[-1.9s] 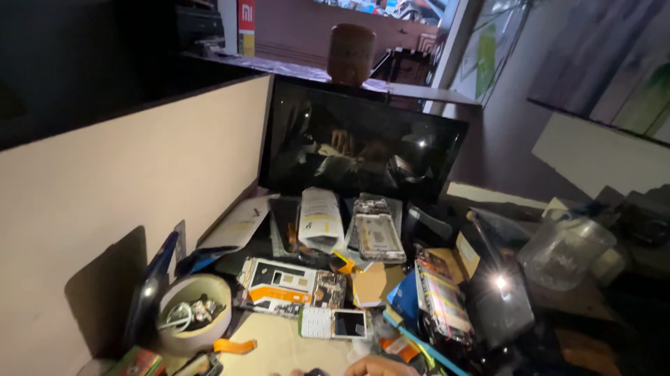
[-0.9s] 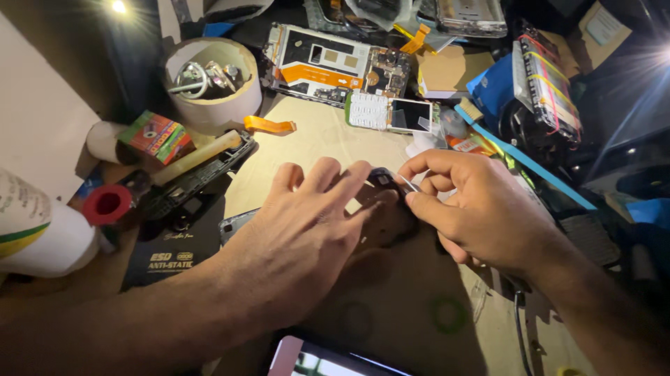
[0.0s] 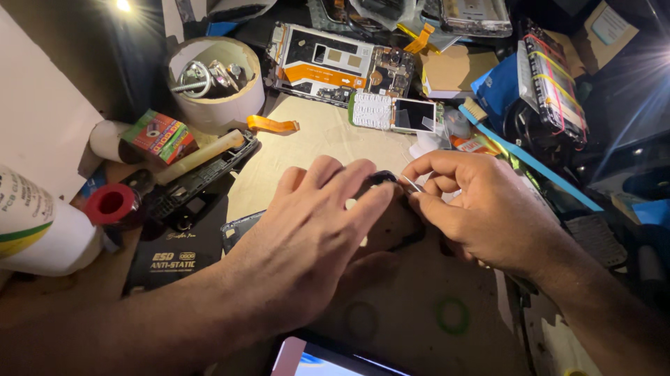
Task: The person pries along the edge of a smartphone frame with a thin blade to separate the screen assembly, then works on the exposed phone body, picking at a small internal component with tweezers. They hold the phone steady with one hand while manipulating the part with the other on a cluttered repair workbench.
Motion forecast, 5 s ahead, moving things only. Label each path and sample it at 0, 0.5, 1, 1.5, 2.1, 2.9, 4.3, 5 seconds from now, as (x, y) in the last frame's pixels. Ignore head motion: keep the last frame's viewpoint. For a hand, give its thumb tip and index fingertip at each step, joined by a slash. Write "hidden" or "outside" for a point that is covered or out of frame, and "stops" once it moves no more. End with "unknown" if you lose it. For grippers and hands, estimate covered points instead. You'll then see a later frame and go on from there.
left hand: (367, 254)/(379, 200) (386, 263)/(382, 206) (389, 264)/(360, 227) (389, 265)/(366, 208) (396, 265)/(355, 232) (395, 266)/(357, 239) (356, 253)/(371, 203) (353, 237)/(357, 204)
right hand: (412, 199)/(405, 191) (409, 202)/(408, 192) (405, 195)/(405, 189) (409, 193)/(409, 183) (412, 190)/(410, 189) (412, 184)/(407, 188) (406, 198)/(400, 189) (406, 209)/(402, 205)

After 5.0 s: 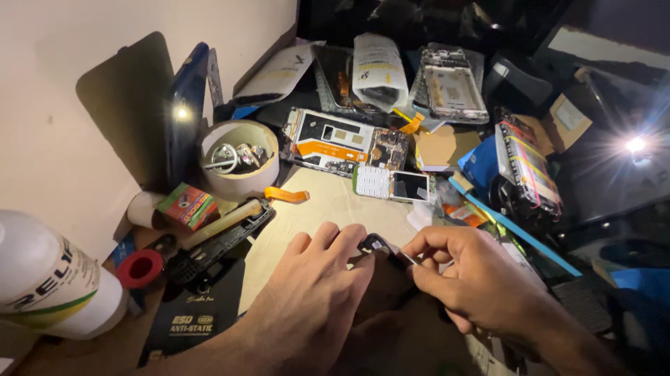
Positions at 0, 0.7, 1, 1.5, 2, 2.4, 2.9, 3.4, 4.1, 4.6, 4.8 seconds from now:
left hand: (357, 302)/(361, 269) (384, 320)/(368, 263) (390, 333)/(366, 269) (392, 336)/(375, 262) (392, 333)/(361, 276) (392, 333)/(361, 269) (391, 330)/(366, 266) (393, 332)/(362, 267) (390, 329)/(368, 255) (394, 333)/(374, 253) (393, 332)/(376, 252)
right hand: (407, 272)/(402, 267) (401, 267)/(396, 263) (404, 266)/(398, 262) (404, 265)/(398, 259) (405, 266)/(400, 256) (403, 266)/(399, 251) stops

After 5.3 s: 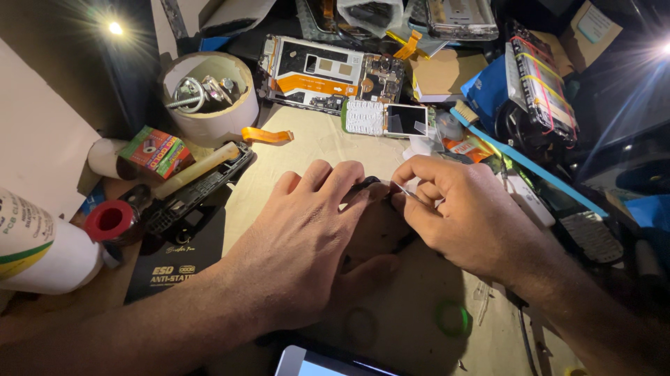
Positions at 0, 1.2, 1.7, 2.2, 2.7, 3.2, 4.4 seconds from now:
metal tweezers: (406, 192) (407, 192) (406, 193) (406, 193) (405, 192) (406, 193) (430, 206)
left hand: (389, 267)/(372, 189) (389, 270)/(369, 190) (389, 269)/(371, 191) (387, 268)/(365, 193) (390, 269)/(365, 193) (386, 269)/(358, 203) (353, 262)/(350, 200)
right hand: (399, 204)/(398, 190) (399, 202)/(396, 188) (402, 204)/(398, 191) (403, 205)/(397, 189) (400, 204)/(397, 190) (399, 203)/(396, 191) (416, 212)/(407, 189)

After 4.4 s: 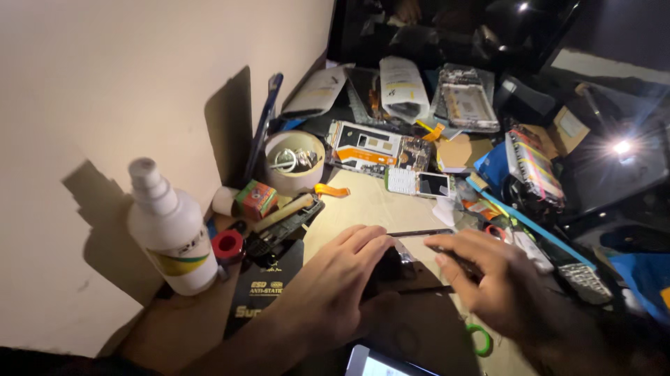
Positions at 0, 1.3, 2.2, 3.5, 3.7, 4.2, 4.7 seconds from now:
metal tweezers: (452, 256) (436, 290) (434, 316) (423, 307) stops
left hand: (392, 297)/(390, 246) (368, 298)/(363, 234) (374, 305)/(363, 235) (357, 306)/(363, 238) (373, 305)/(363, 237) stops
right hand: (441, 260)/(433, 241) (427, 305)/(414, 276) (436, 323)/(412, 297) (422, 315)/(417, 295) stops

